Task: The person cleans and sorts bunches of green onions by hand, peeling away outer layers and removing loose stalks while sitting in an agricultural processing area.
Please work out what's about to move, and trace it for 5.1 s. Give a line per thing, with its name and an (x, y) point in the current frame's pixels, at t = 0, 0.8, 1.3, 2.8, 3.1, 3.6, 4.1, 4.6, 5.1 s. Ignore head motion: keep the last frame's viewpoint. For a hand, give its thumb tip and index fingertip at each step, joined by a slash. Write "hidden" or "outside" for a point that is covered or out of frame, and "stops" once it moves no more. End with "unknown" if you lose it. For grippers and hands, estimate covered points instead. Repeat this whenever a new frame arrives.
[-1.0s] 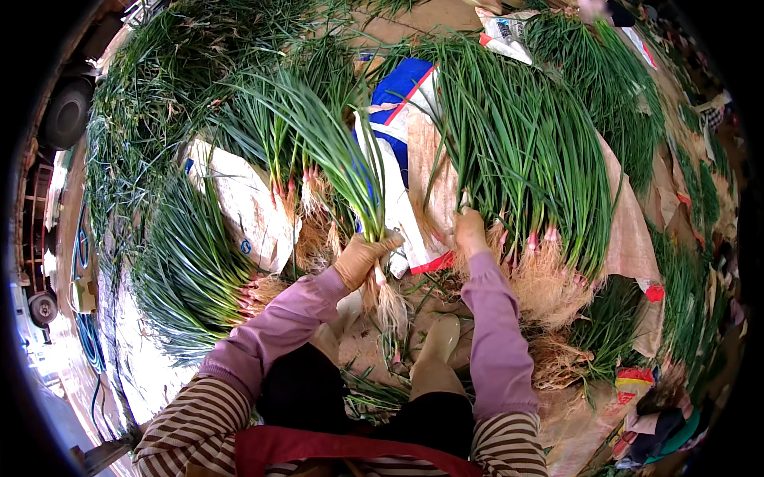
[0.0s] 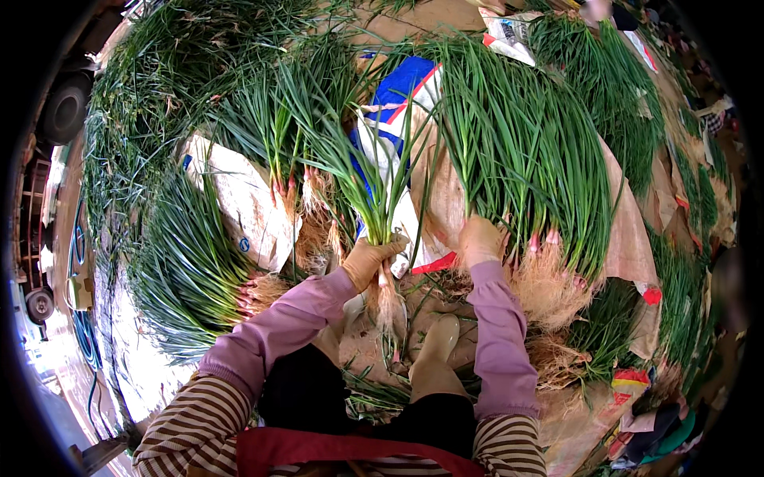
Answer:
bunch of green onions: (376, 212) (374, 216) (381, 221) (407, 228) (387, 214) (416, 232) (416, 237) (410, 235) (416, 229)
left hand: (404, 245)/(403, 245) (398, 243)/(400, 247) (409, 260)/(409, 258) (425, 272)/(422, 284) (411, 256)/(411, 255) (433, 273)/(428, 286) (435, 273)/(430, 289) (430, 277)/(429, 281) (433, 275)/(431, 271)
right hand: (463, 227)/(468, 235) (424, 257)/(426, 250) (415, 239)/(414, 237) (438, 260)/(442, 266) (504, 256)/(510, 260) (429, 292)/(428, 294) (447, 260)/(439, 266) (439, 288)/(443, 288) (475, 235)/(473, 239)

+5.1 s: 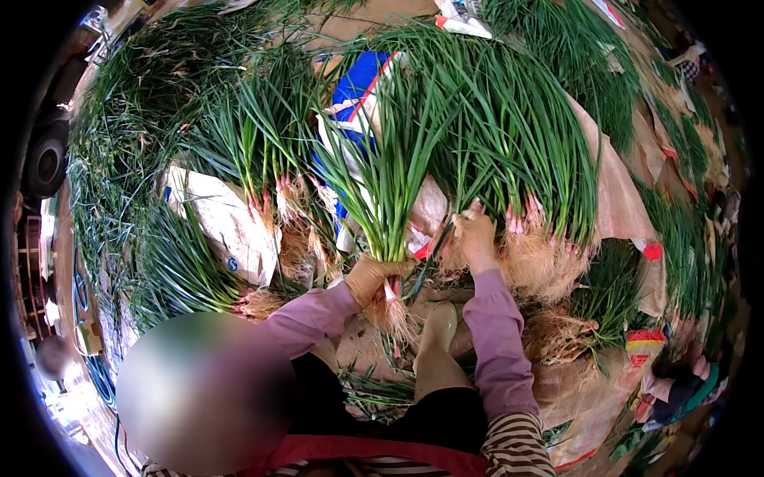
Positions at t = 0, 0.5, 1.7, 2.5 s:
bunch of green onions: (384, 222) (383, 221) (374, 224) (367, 226)
left hand: (408, 265)/(407, 261) (406, 259)/(407, 261) (400, 264)/(396, 274) (389, 267)/(389, 275)
right hand: (449, 218)/(448, 223) (415, 243)/(414, 247) (407, 245)/(403, 252) (420, 271)/(429, 273)

